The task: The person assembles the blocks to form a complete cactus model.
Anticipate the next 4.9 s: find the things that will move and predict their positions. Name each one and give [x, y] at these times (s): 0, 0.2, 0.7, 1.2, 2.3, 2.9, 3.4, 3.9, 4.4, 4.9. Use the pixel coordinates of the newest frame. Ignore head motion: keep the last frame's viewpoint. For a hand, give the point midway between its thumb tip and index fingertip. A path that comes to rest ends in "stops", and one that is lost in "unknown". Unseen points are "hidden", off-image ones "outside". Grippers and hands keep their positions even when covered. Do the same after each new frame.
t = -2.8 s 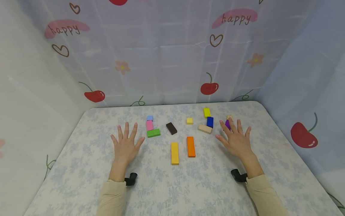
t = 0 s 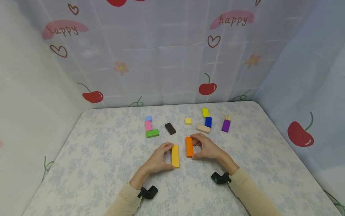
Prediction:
long golden-yellow block: [175, 156] [176, 159] [183, 171] [186, 179] stops
long orange block: [189, 146] [189, 147] [188, 147] [184, 150] [183, 152] stops
left hand: [176, 155] [177, 158] [184, 171] [187, 178] [186, 178] unknown
right hand: [191, 146] [191, 147] [190, 147] [186, 150] [185, 151] [185, 151] [186, 149] [195, 141] stops

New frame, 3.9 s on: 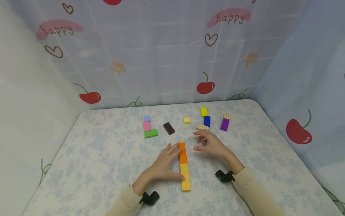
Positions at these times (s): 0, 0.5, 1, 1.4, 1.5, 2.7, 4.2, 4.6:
small pale yellow square block: [187, 121] [187, 121] [187, 121] [187, 121] [187, 121] [187, 121] [181, 139] [181, 140]
right hand: [194, 141] [196, 140] [195, 140] [193, 124] [193, 120] [189, 120] [183, 139] [183, 140]

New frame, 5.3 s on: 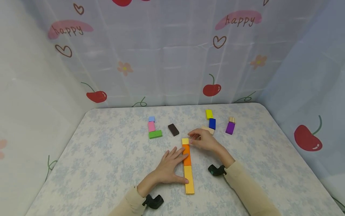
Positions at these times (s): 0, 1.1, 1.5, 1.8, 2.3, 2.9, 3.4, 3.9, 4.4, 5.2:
natural wood rectangular block: [208, 130] [207, 130] [208, 130] [208, 131] [208, 132] [201, 137] [199, 145] [198, 149] stops
right hand: [190, 138] [214, 132] [214, 133] [215, 133] [214, 133] [209, 137] [206, 145] [204, 149] stops

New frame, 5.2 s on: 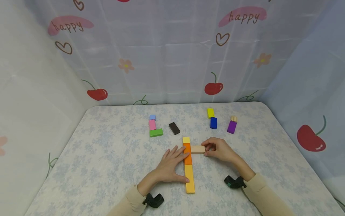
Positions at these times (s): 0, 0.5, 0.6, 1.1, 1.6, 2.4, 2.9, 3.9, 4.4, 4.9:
dark blue block: [213, 123] [213, 123] [213, 123] [213, 123] [213, 123] [213, 123] [213, 123] [214, 123] [213, 124] [207, 132]
right hand: [204, 150] [205, 149] [205, 149] [221, 134] [236, 125] [227, 123] [218, 122] [217, 123] [216, 124] [210, 131]

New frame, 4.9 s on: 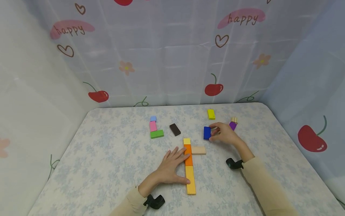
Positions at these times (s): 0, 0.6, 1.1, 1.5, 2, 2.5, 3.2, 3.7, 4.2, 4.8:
dark blue block: [207, 133] [203, 139] stops
right hand: [211, 132] [207, 138] [207, 140] [206, 140] [206, 141] [206, 140] [215, 114] stops

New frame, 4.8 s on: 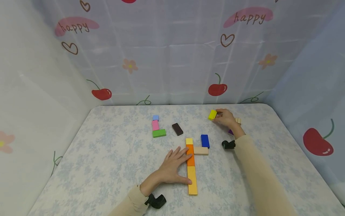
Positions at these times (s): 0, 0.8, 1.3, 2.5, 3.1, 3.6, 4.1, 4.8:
short lemon-yellow block: [212, 115] [207, 124] [205, 128] stops
right hand: [216, 115] [210, 124] [208, 127] [206, 128] [209, 125] [207, 137] [204, 142] [204, 144]

